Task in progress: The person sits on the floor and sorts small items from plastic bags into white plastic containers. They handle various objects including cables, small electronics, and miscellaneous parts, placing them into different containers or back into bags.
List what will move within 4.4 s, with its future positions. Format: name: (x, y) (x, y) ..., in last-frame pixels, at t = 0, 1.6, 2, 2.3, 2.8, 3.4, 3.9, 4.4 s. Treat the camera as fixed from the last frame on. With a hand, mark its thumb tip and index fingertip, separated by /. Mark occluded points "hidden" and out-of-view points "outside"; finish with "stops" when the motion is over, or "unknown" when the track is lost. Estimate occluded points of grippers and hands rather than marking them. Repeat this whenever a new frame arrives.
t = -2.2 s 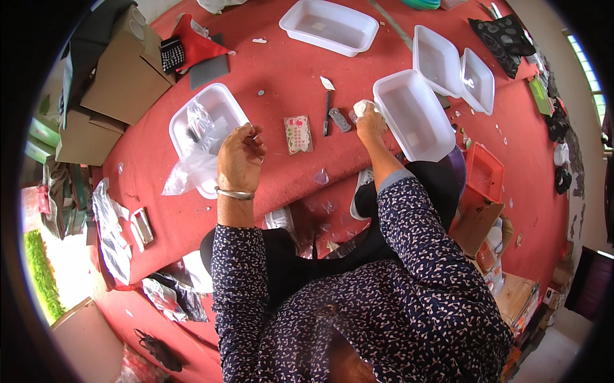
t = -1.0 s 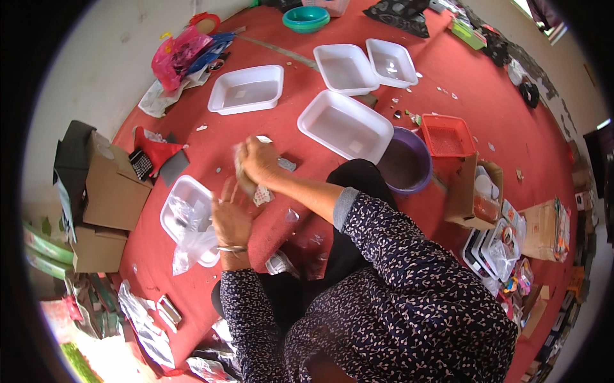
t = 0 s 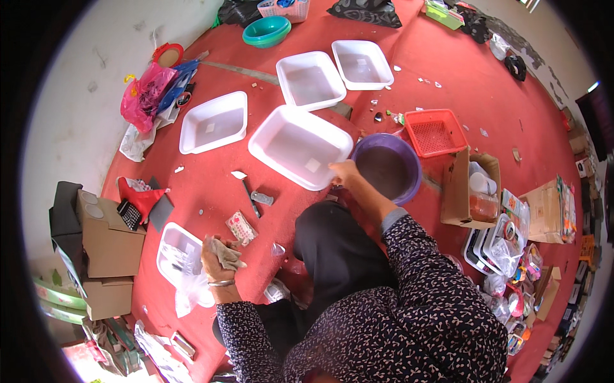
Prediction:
white plastic tray: (300, 146) (284, 162) (265, 162) (269, 168) stops
white plastic tray: (310, 80) (310, 80) (310, 80) (310, 80) (298, 68) (274, 152) (272, 153) (276, 151)
left hand: (206, 236)/(218, 237) (213, 237)/(224, 235) (214, 236)/(224, 236) (214, 239)/(225, 241) (219, 233)/(227, 235) (216, 233)/(227, 233) (218, 232)/(228, 232) (221, 233)/(232, 234)
right hand: (328, 166)/(331, 168) (328, 173)/(328, 176) (307, 157)/(311, 165) (317, 110)/(320, 118) (310, 99)/(311, 99) (310, 142)/(319, 150) (322, 181)/(315, 177) (308, 181)/(304, 176)

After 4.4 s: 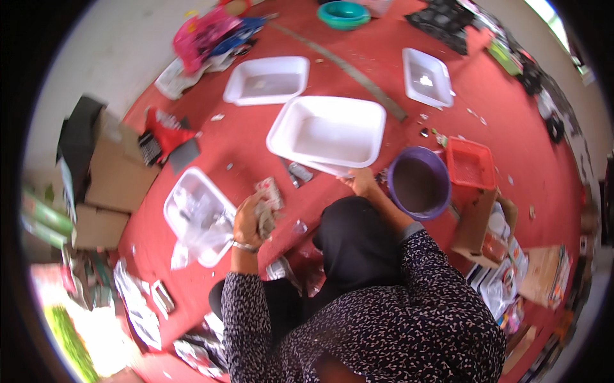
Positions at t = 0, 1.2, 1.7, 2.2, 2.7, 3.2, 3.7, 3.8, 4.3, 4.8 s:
crumpled off-white rag: (265, 219) (269, 222) (266, 222) (276, 215) (254, 213) (235, 210) (237, 192) (243, 189) stops
white plastic tray: (319, 144) (383, 99) stops
white plastic tray: (329, 131) (391, 89) stops
white plastic tray: (267, 80) (267, 80) (272, 104) (388, 69) (390, 82) stops
left hand: (256, 194)/(266, 198) (259, 200)/(271, 205) (260, 197)/(271, 204) (270, 191)/(280, 196) (242, 190)/(254, 194) (212, 192)/(228, 190) (230, 198)/(243, 189) (230, 199)/(239, 194) (243, 191)/(242, 191) (223, 185)/(239, 179)
right hand: (350, 171)/(346, 164) (301, 93)/(305, 94) (302, 114)/(302, 118) (416, 78)/(416, 82) (410, 91)/(407, 101) (400, 86)/(395, 91) (234, 180)/(233, 172) (237, 170)/(238, 167) (236, 176)/(238, 175) (250, 181)/(239, 169)

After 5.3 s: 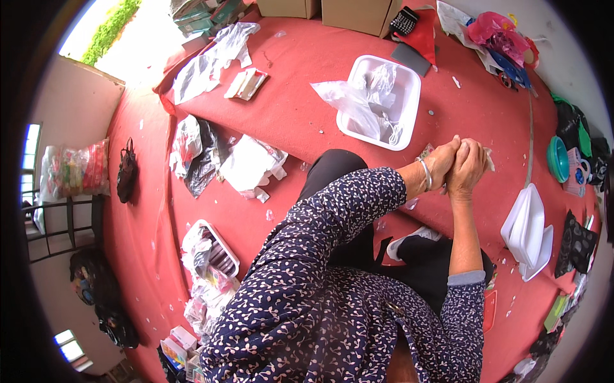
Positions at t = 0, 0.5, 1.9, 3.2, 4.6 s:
crumpled off-white rag: (485, 159) (476, 200) (481, 184) (505, 169) (474, 185)
small silver-grey device: (461, 183) (461, 183) (482, 140) (475, 155) (478, 141)
left hand: (457, 138)/(473, 152) (439, 105)/(443, 105) (462, 138)/(467, 142) (467, 164)/(461, 156) (451, 127)/(453, 129)
right hand: (464, 143)/(465, 141) (489, 185)/(485, 190) (485, 156)/(471, 151) (522, 148)/(518, 150) (471, 156)/(472, 163)

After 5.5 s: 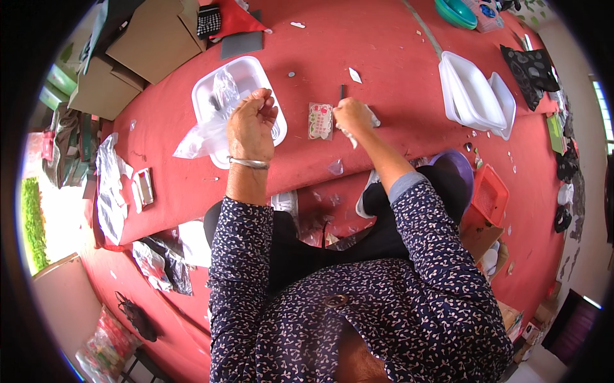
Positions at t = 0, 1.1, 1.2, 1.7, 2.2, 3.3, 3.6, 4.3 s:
crumpled off-white rag: (349, 135) (354, 122) (356, 132) (339, 95) (361, 133) (375, 83) (391, 124) (357, 117)
small silver-grey device: (371, 117) (371, 117) (371, 117) (371, 117) (371, 117) (371, 117) (371, 117) (338, 94)
black pen: (343, 101) (297, 90) (291, 104) (329, 139) (287, 99) (305, 103) (297, 99) (286, 105)
left hand: (257, 98)/(263, 92) (296, 92)/(301, 94) (306, 92)/(316, 96) (343, 118)/(344, 125) (307, 93)/(319, 93) (288, 94)/(294, 95) (282, 87)/(284, 92) (285, 102)/(290, 102)
right hand: (340, 111)/(345, 111) (323, 104)/(327, 111) (324, 115)/(327, 121) (332, 80)/(335, 76) (327, 106)/(333, 115) (364, 50)/(368, 53) (379, 101)/(382, 100) (343, 104)/(351, 107)

